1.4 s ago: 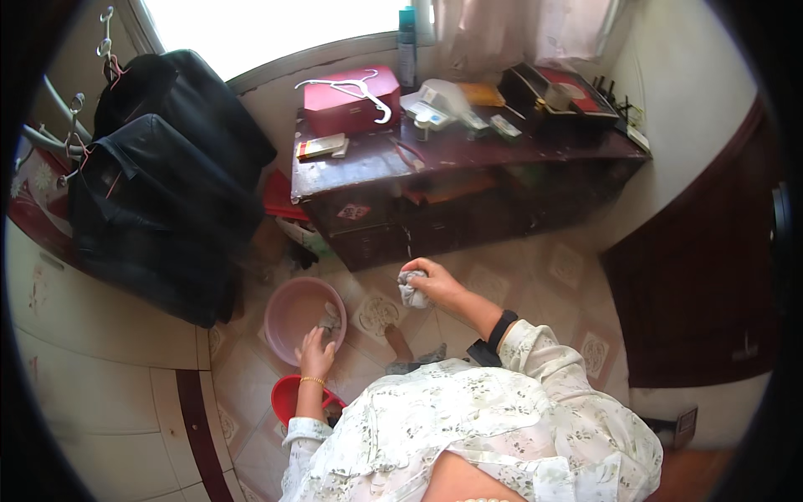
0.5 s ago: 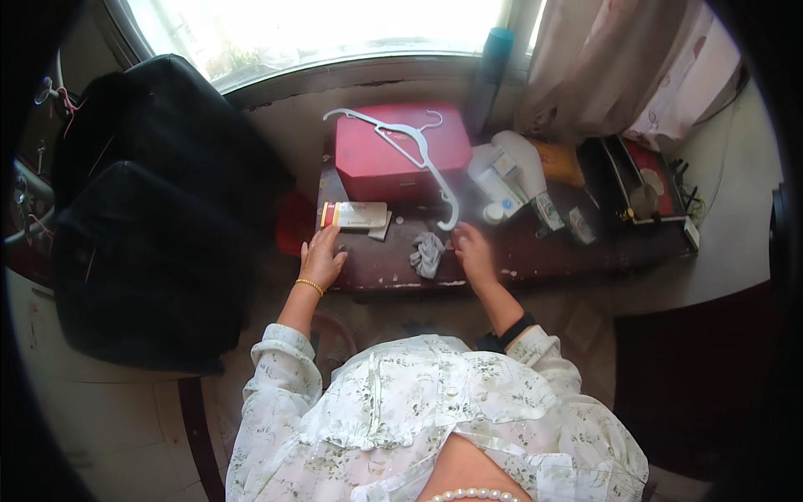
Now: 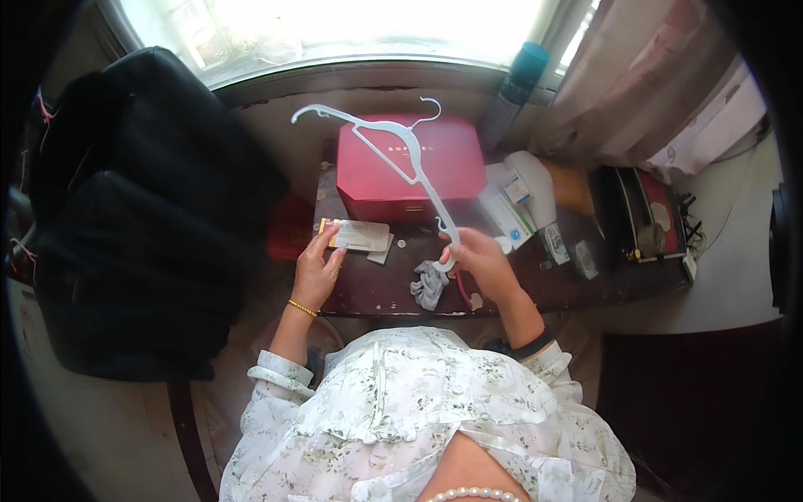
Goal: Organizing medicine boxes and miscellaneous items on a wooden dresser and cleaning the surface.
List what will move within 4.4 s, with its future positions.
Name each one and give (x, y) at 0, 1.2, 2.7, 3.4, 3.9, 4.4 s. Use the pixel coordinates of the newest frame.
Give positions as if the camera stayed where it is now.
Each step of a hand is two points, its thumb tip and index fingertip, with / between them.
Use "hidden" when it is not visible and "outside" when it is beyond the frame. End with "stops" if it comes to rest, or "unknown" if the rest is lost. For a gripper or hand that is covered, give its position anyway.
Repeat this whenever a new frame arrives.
white plastic hanger: (395, 134) (295, 106) (331, 148) stops
white and green medicine box: (506, 220) (506, 220) (506, 220) (536, 218) (519, 221) (542, 193)
small white, blue and orange medicine box: (516, 191) hidden (518, 184) (569, 229) (570, 229) (583, 213)
flat white medicine box with red and yellow end: (354, 235) (339, 225) (364, 231) stops
left hand: (343, 251)/(336, 226) (265, 150)/(263, 151) (333, 238)/(337, 221) (515, 227)/(521, 197) (509, 249)/(519, 203) (530, 227)/(549, 177)
right hand: (451, 244)/(440, 236) (450, 145)/(452, 120) (517, 197)/(533, 180) (552, 243)/(575, 220) (552, 252)/(571, 219) (563, 232)/(591, 204)

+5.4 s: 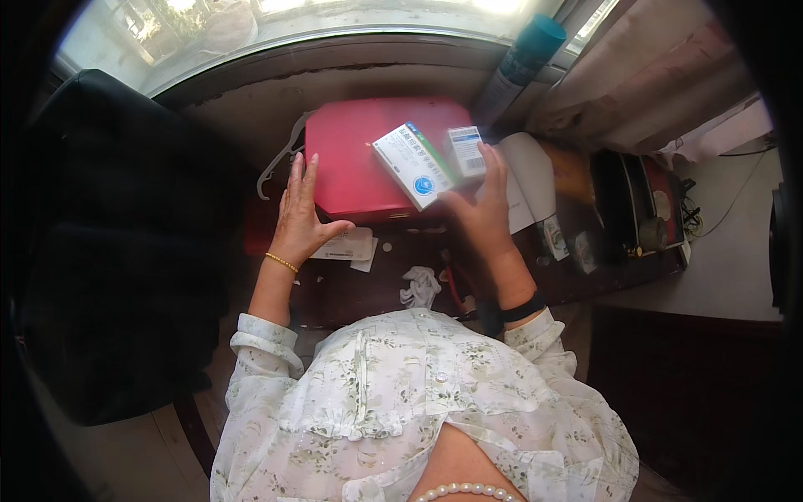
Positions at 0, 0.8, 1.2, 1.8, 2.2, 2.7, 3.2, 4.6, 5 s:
crumpled grey cloth: (420, 286) (420, 286) (420, 286) (420, 286) (420, 286) (420, 286) (420, 286) (382, 286) (381, 278)
white and green medicine box: (413, 166) (381, 159) (363, 149) (346, 136) stops
small white, blue and orange medicine box: (465, 153) (419, 139) (417, 119) (387, 124) stops
flat white medicine box with red and yellow end: (344, 245) (344, 245) (344, 245) (344, 245) (344, 245) (367, 246) (321, 255) (314, 257) (314, 257)
small folded white paper: (364, 260) (364, 260) (364, 260) (364, 260) (364, 260) (364, 260) (364, 260) (357, 265) (345, 278)
left hand: (351, 229)/(314, 153) (397, 197)/(393, 144) (366, 203)/(343, 126) (344, 188)/(315, 133) (312, 249)/(307, 216) (343, 272)/(341, 235) (314, 286)/(294, 255) (347, 276)/(342, 254) (333, 290)/(338, 276)
right hand: (440, 196)/(482, 144) (417, 165)/(442, 130) (427, 145)/(453, 114) (415, 160)/(441, 118) (522, 252)/(539, 233) (475, 259)/(495, 228) (455, 301)/(446, 284) (364, 260)/(350, 250) (373, 269)/(359, 249)

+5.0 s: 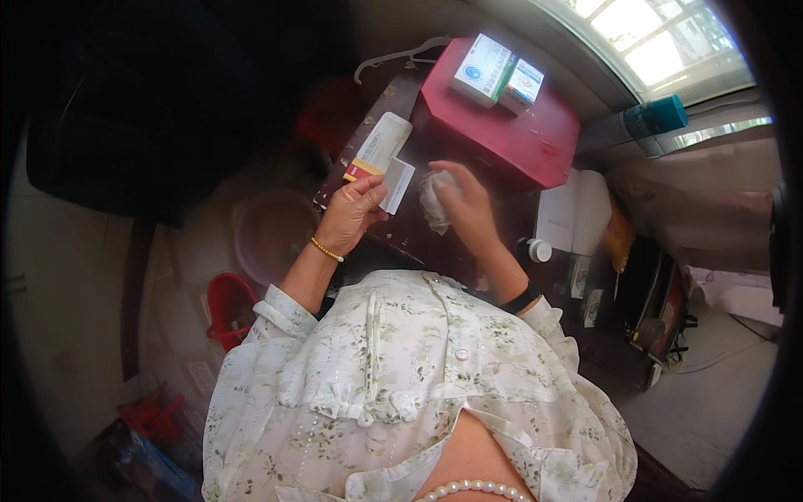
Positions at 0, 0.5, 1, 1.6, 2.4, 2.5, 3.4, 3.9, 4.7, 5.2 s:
crumpled grey cloth: (435, 201) (417, 214) (392, 203) stops
small folded white paper: (395, 186) (320, 251) (334, 281) (280, 330) (242, 392) (243, 401) (266, 478) (230, 477) (201, 469) (208, 467)
left hand: (380, 187)/(391, 179) (314, 267)/(311, 247) (323, 302)/(319, 273) (281, 364)/(252, 330) (238, 410)/(240, 401) (238, 418)/(239, 409) (269, 488)/(263, 490) (239, 487)/(234, 478) (204, 478)/(204, 473) (211, 468)/(214, 467)
right hand: (433, 189)/(430, 165) (432, 240)/(410, 224) (373, 261)/(364, 235) (284, 327)/(277, 316) (242, 393)/(223, 384) (246, 402)/(229, 396) (251, 475)/(249, 470) (230, 478)/(220, 476) (198, 468)/(192, 466) (207, 456)/(206, 453)

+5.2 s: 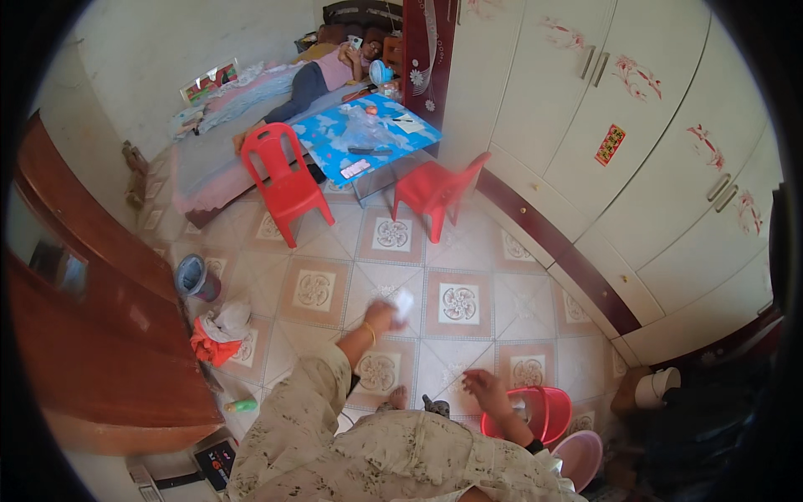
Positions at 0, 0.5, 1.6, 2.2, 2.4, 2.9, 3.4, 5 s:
small folded white paper: (400, 302) (378, 196) hidden hidden hidden hidden hidden hidden
left hand: (404, 318)/(399, 318) (356, 222)/(359, 218) (451, 361)/(452, 360) (500, 424)/(503, 421) (537, 479)/(541, 476) outside outside unknown
right hand: (469, 382)/(467, 374) (469, 380)/(468, 371) (470, 407)/(472, 397) (503, 455)/(505, 446) (531, 498)/(535, 492) outside outside unknown

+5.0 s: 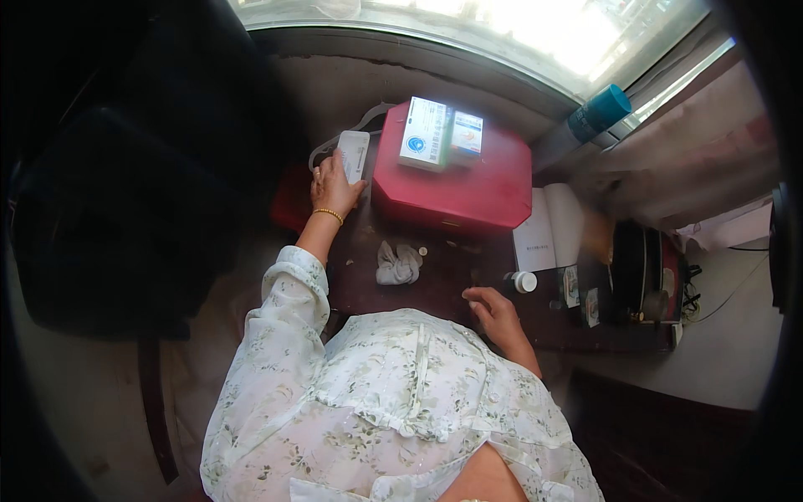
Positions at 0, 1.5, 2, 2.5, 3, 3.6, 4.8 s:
crumpled grey cloth: (398, 262) (386, 275) (416, 276) (380, 243) (385, 232) (462, 296) (424, 298)
flat white medicine box with red and yellow end: (350, 159) (354, 175) stops
small silver coin: (423, 251) (423, 251) (423, 251) (422, 248) (435, 237) (457, 218) (404, 182)
left hand: (360, 183)/(337, 147) (380, 290)/(395, 273) (401, 286)/(419, 273) (369, 255)/(385, 238) (388, 247)/(405, 230) (450, 310)/(470, 302) (427, 321)/(437, 302)
right hand: (473, 303)/(471, 292) (467, 308)/(483, 274) (457, 285)/(461, 266) (426, 251)/(425, 245) (431, 272)/(433, 270) (461, 218)/(465, 212) (468, 278)/(462, 272)

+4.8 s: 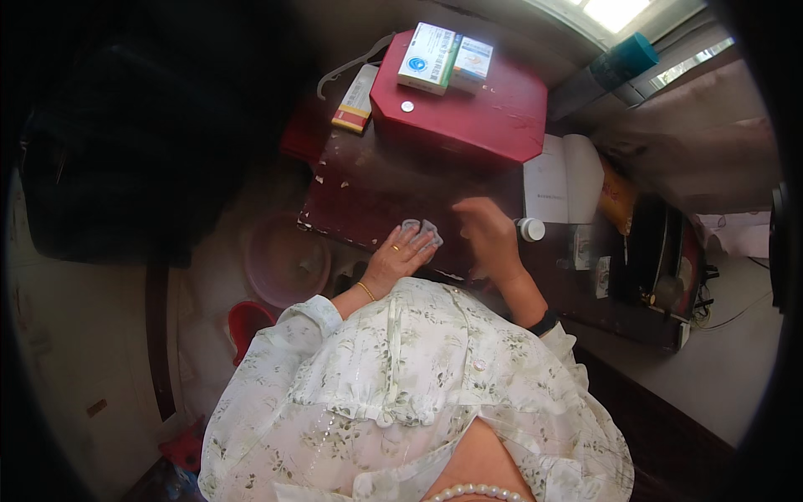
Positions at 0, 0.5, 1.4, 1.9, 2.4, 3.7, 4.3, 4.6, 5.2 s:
crumpled grey cloth: (422, 236) (473, 123) (525, 72) (521, 131) (460, 106) (528, 168) (464, 209) (487, 214) (491, 219)
white paper booklet: (561, 179) (561, 179) (561, 179) (561, 179) (561, 179) (541, 172) (540, 168) (598, 141) (562, 122)
left hand: (423, 264)/(436, 245) (452, 142)/(470, 122) (507, 86)/(528, 69) (502, 163)/(528, 142) (448, 142)/(462, 117) (506, 176)/(521, 166) (451, 227)/(463, 206) (481, 230)/(492, 200) (512, 180)/(507, 148)
right hand: (467, 217)/(462, 209) (523, 252)/(522, 244) (535, 254)/(536, 247) (537, 187)/(551, 152) (472, 142)/(471, 109) (564, 201)/(592, 185) (575, 189)/(585, 170) (618, 185)/(636, 163) (613, 180)/(650, 150)

